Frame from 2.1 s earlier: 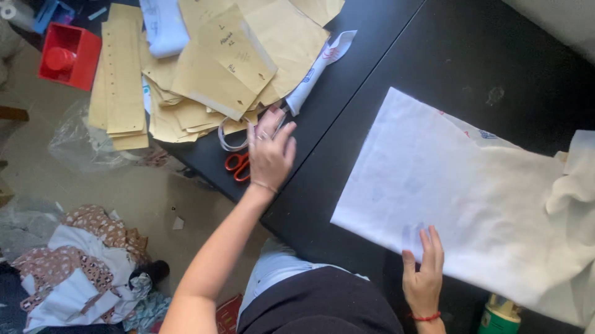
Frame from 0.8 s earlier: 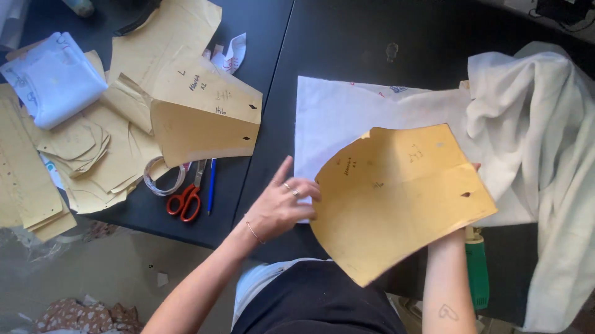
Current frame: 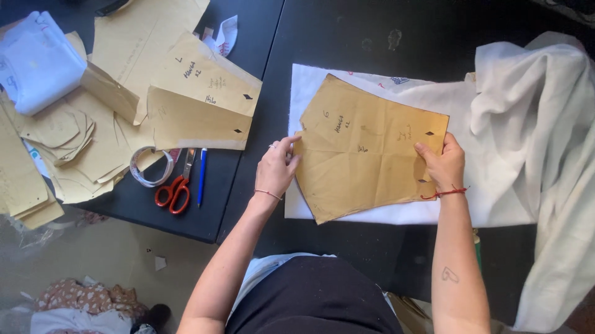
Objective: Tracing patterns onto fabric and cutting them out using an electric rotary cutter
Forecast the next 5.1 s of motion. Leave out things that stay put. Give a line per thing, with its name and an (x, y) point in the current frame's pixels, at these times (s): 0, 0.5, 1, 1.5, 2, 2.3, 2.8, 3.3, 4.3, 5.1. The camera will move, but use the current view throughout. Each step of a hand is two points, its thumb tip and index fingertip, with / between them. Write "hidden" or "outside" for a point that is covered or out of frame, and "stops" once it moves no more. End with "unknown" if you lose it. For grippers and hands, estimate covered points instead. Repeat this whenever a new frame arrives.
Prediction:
tan paper sleeve pattern marked L: (203, 98) (203, 98) (203, 98) (203, 98) (203, 98) (203, 98) (203, 98) (203, 98) (203, 98) (146, 99)
green electric rotary cutter: (478, 249) (478, 249) (478, 249) (478, 249) (478, 249) (478, 249) (473, 246) (508, 264) (511, 270) (511, 270)
left hand: (297, 157)/(298, 139) (309, 178)/(321, 161) (321, 216)/(336, 178) (322, 214)/(338, 172) (323, 213)/(336, 171) (323, 213)/(338, 169) (323, 213)/(337, 168) (324, 213)/(338, 170) (236, 153)/(232, 138) (126, 114)/(80, 110)
right hand: (416, 145)/(429, 136) (417, 142)/(430, 135) (425, 151)/(445, 134) (425, 150)/(445, 134) (426, 151)/(445, 138) (381, 165)/(398, 139) (453, 245)/(492, 232) (485, 276)/(524, 275) (405, 190)/(428, 172) (208, 182)/(198, 180)

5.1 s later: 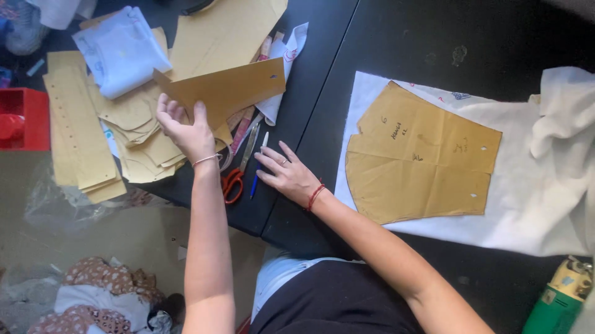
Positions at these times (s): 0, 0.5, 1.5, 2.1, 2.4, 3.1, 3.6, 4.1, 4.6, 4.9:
blue and white pen: (259, 165) (301, 177) (446, 100) (531, 164) (499, 230) (403, 218) (489, 211) (462, 190) (362, 159) (379, 122)
left hand: (202, 102)/(166, 94) (224, 111)/(214, 101) (400, 133)/(404, 97) (461, 160)/(474, 144) (461, 207)/(492, 156) (373, 219)/(385, 203) (372, 222)/(383, 199) (396, 227)/(405, 211) (402, 241)/(408, 207) (400, 237)/(406, 210)
right hand: (266, 174)/(257, 171) (307, 176)/(297, 172) (436, 89)/(434, 89) (530, 144)/(531, 143) (506, 210)/(511, 205) (400, 223)/(400, 220) (475, 213)/(476, 212) (448, 199)/(447, 195) (354, 180)/(354, 173) (362, 140)/(361, 136)

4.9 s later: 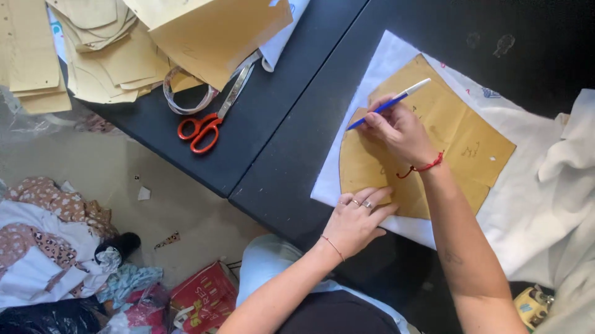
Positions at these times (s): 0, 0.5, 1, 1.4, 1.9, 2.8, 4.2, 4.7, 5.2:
brown paper sleeve pattern marked G: (430, 139) (430, 139) (430, 139) (427, 155) (421, 155) outside hidden hidden hidden
blue and white pen: (389, 104) (424, 77) (479, 54) (506, 205) (498, 243) stops
green electric rotary cutter: (532, 306) (532, 306) (532, 306) (532, 306) (532, 306) (532, 306) (532, 306) (520, 323) outside
left hand: (380, 236)/(395, 208) (378, 231)/(398, 209) (383, 234)/(402, 210) (367, 180)/(353, 150) (375, 196)/(345, 155) outside outside (375, 304)/(387, 301) (437, 270)/(448, 259)
right hand: (368, 118)/(367, 113) (403, 81)/(405, 80) (463, 50)/(465, 52) (499, 212)/(506, 217) (486, 203)/(494, 202) outside outside outside outside

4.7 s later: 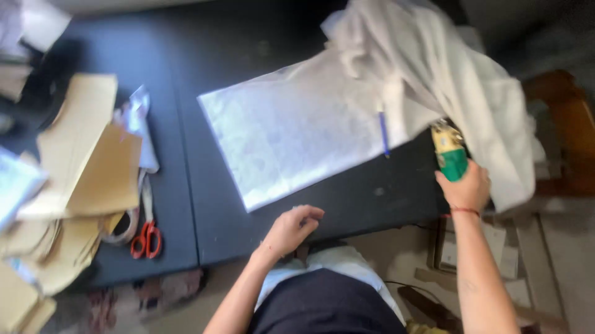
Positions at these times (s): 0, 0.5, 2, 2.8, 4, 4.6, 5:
green electric rotary cutter: (450, 153) (432, 211) (373, 117) (350, 69) (370, 179) (333, 175) (296, 179)
folded white fabric piece: (293, 130) (293, 130) (293, 130) (293, 130) (252, 155) (247, 153) (248, 150)
left hand: (313, 221)/(322, 214) (345, 170)/(341, 158) (345, 169)/(345, 155) (265, 191)/(266, 181) (297, 222)/(299, 215) (302, 222)/(304, 216) (306, 223)/(307, 215)
right hand: (438, 173)/(465, 165) (415, 210)/(416, 206) (332, 101)/(355, 107) (318, 53)/(341, 55) (350, 205)/(344, 183) (316, 207)/(312, 182) (278, 213)/(276, 189)

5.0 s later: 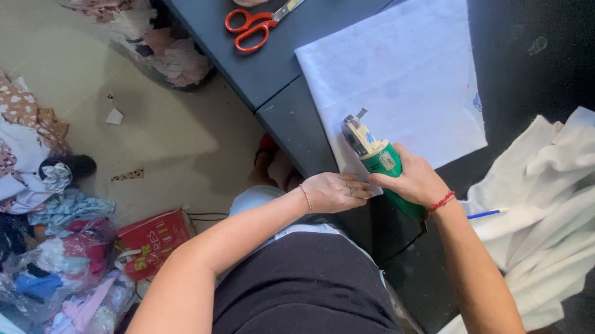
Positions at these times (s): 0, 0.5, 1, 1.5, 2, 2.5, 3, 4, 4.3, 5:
green electric rotary cutter: (378, 158) (339, 107) (441, 211) (479, 216) (501, 187) (498, 154) (500, 117) (502, 53) (500, 42) (446, 261)
folded white fabric piece: (398, 93) (403, 83) (409, 86) (391, 91) (373, 88) (373, 88) (373, 88) (373, 88) (377, 88) (416, 124)
white fabric scraps: hidden hidden (306, 106) (285, 79) stops
left hand: (360, 206)/(367, 202) (356, 200)/(365, 199) (307, 61)/(301, 63) (428, 185)/(452, 170) (442, 169)/(461, 159) (441, 167)/(460, 158) (444, 167)/(461, 155) (419, 186)/(453, 161) (410, 174)/(421, 161) (414, 188)/(419, 190)
right hand: (367, 181)/(384, 159) (330, 133)/(349, 111) (424, 224)/(442, 201) (466, 218)/(481, 207) (484, 195)/(497, 181) (482, 165)/(496, 156) (479, 124)/(494, 120) (483, 57)/(493, 59) (482, 60)/(510, 54) (431, 266)/(443, 256)

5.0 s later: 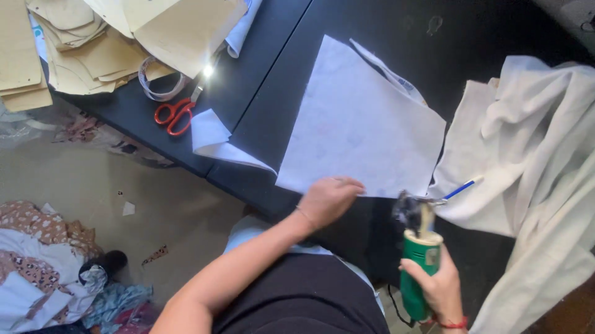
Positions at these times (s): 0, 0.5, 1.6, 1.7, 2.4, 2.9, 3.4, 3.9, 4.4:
green electric rotary cutter: (419, 252) (325, 241) (301, 156) (300, 144) (323, 73) (339, 123) (429, 267) stops
folded white fabric piece: (358, 130) (361, 125) (373, 137) (373, 137) (373, 137) (373, 137) (373, 137) (373, 137) (363, 134)
white fabric scraps: (221, 141) (221, 141) (218, 136) (216, 130) (230, 133) (229, 139) (372, 82) (356, 75) (269, 63)
left hand: (358, 195)/(364, 195) (278, 178)/(281, 181) (265, 168)/(263, 172) (257, 165)/(254, 168) (224, 114)/(222, 116) (205, 134)/(227, 125) (371, 65)/(387, 62) (397, 75)/(403, 64) (221, 75)/(222, 65)
right hand: (405, 262)/(418, 248) (311, 247)/(328, 239) (284, 152)/(303, 156) (283, 138)/(303, 143) (316, 55)/(324, 80) (319, 124)/(344, 123) (405, 259)/(432, 282) (407, 263)/(446, 282) (409, 157)/(432, 159)

